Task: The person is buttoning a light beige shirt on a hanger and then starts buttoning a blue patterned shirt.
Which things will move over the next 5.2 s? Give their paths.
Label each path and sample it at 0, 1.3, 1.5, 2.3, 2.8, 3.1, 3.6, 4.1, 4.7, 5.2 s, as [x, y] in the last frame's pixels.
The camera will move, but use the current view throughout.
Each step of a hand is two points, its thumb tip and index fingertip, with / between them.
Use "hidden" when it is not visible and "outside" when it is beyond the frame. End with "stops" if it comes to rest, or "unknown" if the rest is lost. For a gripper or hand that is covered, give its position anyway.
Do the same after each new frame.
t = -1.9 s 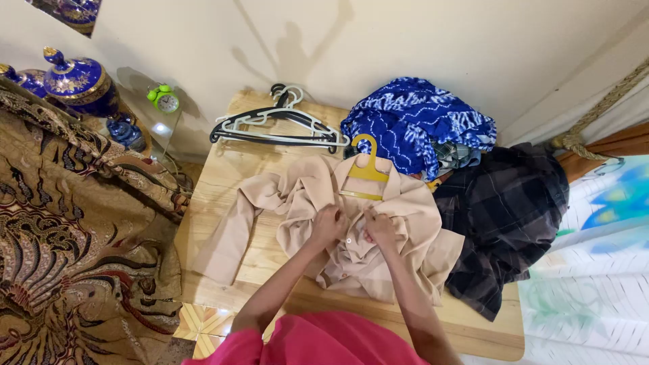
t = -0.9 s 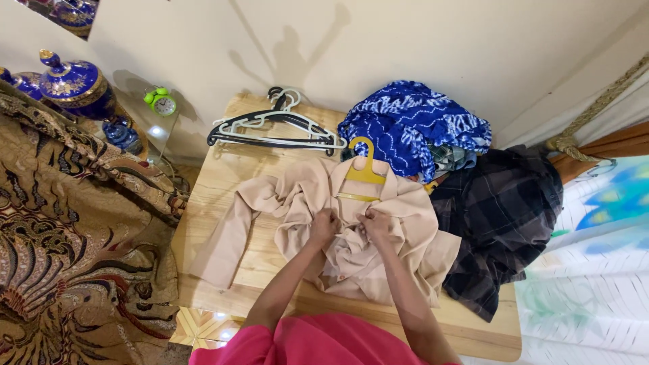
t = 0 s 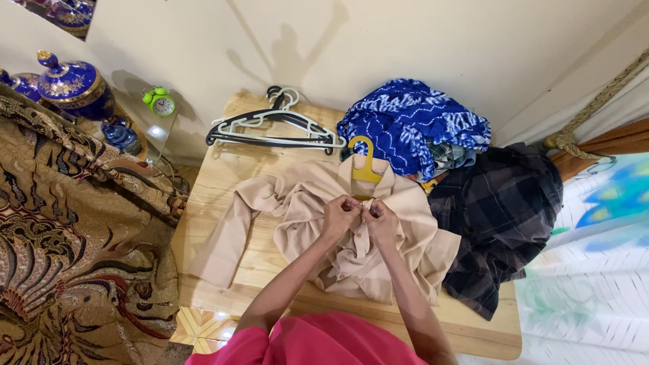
left hand: [359, 207]/[357, 205] [360, 205]/[359, 203] [357, 207]/[360, 203] [358, 210]/[360, 210] [359, 212]/[359, 213] [345, 248]/[343, 246] [346, 221]/[346, 220] [348, 223]/[344, 220] [351, 213]/[346, 212] [361, 207]/[361, 208]
right hand: [364, 208]/[369, 212] [365, 210]/[364, 209] [367, 212]/[365, 211] [362, 214]/[362, 214] [367, 215]/[365, 217] [374, 220]/[371, 227] [360, 225]/[363, 223] [357, 227]/[365, 221] [371, 214]/[372, 215] [369, 211]/[367, 208]

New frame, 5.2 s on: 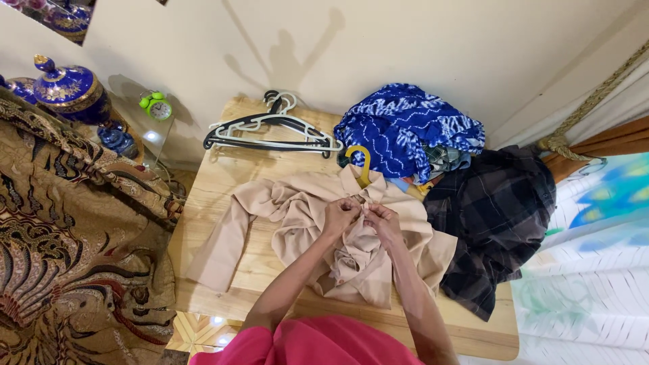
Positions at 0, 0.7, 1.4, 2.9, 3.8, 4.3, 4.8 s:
light beige shirt: [349, 232] [349, 233] [348, 234] [341, 228] [340, 232] [359, 194] [387, 188]
yellow plastic hanger: [363, 177] [363, 177] [363, 177] [363, 177] [365, 184] [447, 137] [464, 134]
left hand: [359, 207]/[359, 208] [359, 208]/[360, 206] [356, 206]/[357, 208] [306, 235]/[302, 216] [286, 239]/[283, 228] [255, 249]/[251, 240] [309, 180]/[296, 153]
right hand: [366, 211]/[365, 208] [365, 211]/[362, 211] [364, 214]/[363, 212] [376, 200]/[381, 200] [368, 196]/[372, 186] [436, 152]/[455, 133] [457, 144]/[478, 127]

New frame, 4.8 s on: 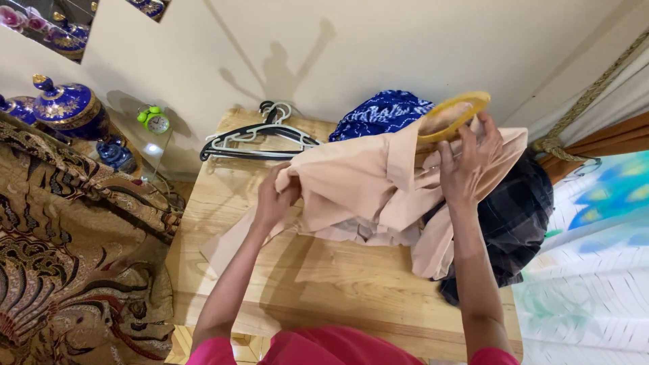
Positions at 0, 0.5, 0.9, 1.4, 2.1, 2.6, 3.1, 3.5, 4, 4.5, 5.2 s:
light beige shirt: [373, 193] [364, 196] [362, 201] [355, 198] [390, 252] [343, 253] [343, 247] stops
yellow plastic hanger: [438, 137] [428, 150] [403, 157] [376, 145] [432, 155] [362, 173] [361, 165] [355, 165] stops
left hand: [298, 188]/[284, 161] [253, 160]/[255, 150] [312, 169]/[303, 164] [278, 149]/[266, 141] [223, 170]/[220, 170] [282, 178]/[278, 180] [290, 169]/[291, 163] [295, 179]/[298, 170] [252, 196]/[250, 195] [273, 226]/[264, 220] [265, 229]/[265, 231]
right hand: [439, 146]/[458, 130] [427, 163]/[439, 152] [408, 171]/[431, 135] [478, 155]/[479, 148] outside/[634, 160] [441, 195]/[440, 195] [425, 183]/[430, 182] [426, 179]/[435, 170] [414, 235]/[419, 230] [408, 241]/[415, 241] [407, 234]/[414, 233]

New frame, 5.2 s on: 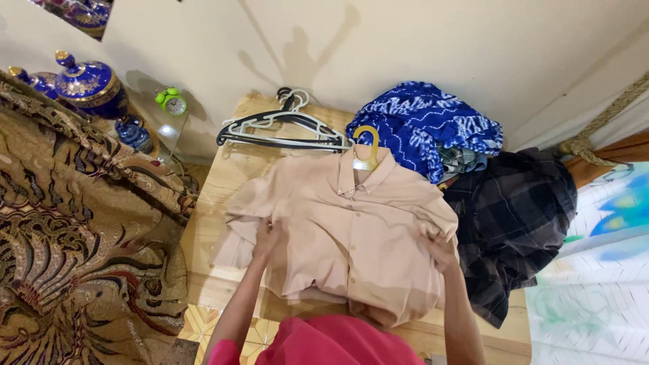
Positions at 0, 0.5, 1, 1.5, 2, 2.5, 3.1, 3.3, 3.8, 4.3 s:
light beige shirt: [352, 240] [355, 240] [354, 236] [352, 226] [355, 224] [356, 222] [352, 210] [353, 208] [352, 220] [350, 220]
left hand: [274, 217]/[274, 219] [276, 218]/[276, 206] [279, 219]/[280, 216] [280, 210]/[283, 212] [264, 207]/[270, 213] [270, 191]/[270, 197] [301, 202]/[298, 199] [308, 195]/[309, 197] [302, 217]/[298, 212] [345, 244]/[335, 229]
right hand: [418, 232]/[424, 230] [437, 242]/[440, 227] [443, 242]/[445, 221] [450, 233]/[455, 211] [463, 234]/[470, 209] [461, 219]/[462, 198] [416, 227]/[427, 235] [409, 235]/[419, 236] [432, 233]/[446, 226] [379, 263]/[378, 257]

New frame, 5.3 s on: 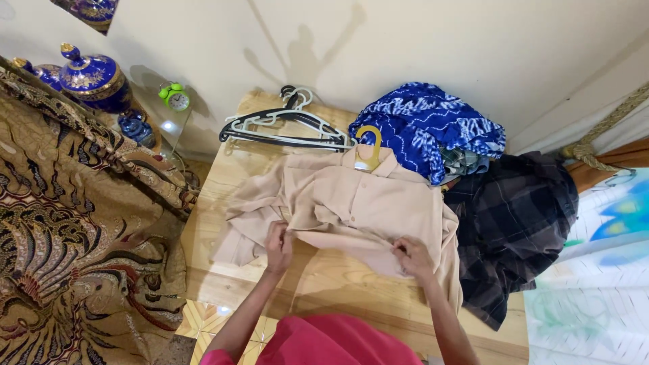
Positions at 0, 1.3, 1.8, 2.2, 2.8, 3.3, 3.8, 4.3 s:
left hand: [289, 231]/[290, 229] [335, 254]/[337, 247] [325, 249]/[337, 237] [325, 241]/[328, 237] [350, 271]/[338, 272] [292, 266]/[291, 238] [274, 252]/[283, 244] [270, 222]/[271, 221]
right hand: [392, 249]/[394, 248] [383, 269]/[384, 267] [366, 274]/[365, 267] [376, 261]/[376, 261] [395, 240]/[394, 240] [413, 276]/[429, 253] [435, 264]/[439, 263] [444, 243]/[445, 250]

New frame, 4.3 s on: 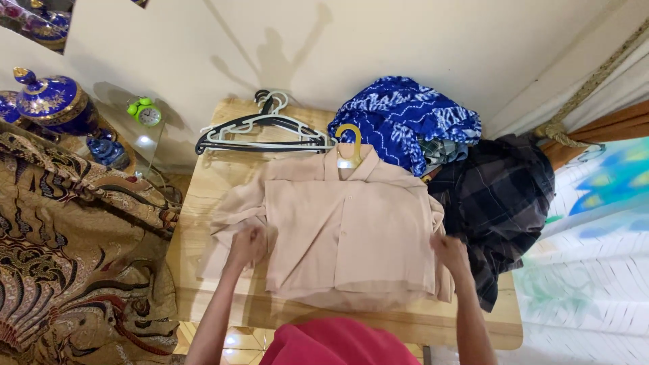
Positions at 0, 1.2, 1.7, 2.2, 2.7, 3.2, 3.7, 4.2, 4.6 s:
left hand: [260, 232]/[261, 230] [271, 183]/[264, 170] [321, 264]/[324, 247] [328, 261]/[337, 250] [331, 257]/[334, 251] [334, 243]/[332, 240] [346, 272]/[345, 268] [276, 256]/[263, 240] [276, 257]/[269, 245]
right hand: [434, 238]/[436, 244] [420, 202]/[432, 193] [381, 277]/[380, 256] [402, 271]/[403, 255] [410, 261]/[410, 253] [417, 249]/[418, 244] [439, 264]/[432, 257] [426, 276]/[432, 262] [431, 279]/[438, 262]

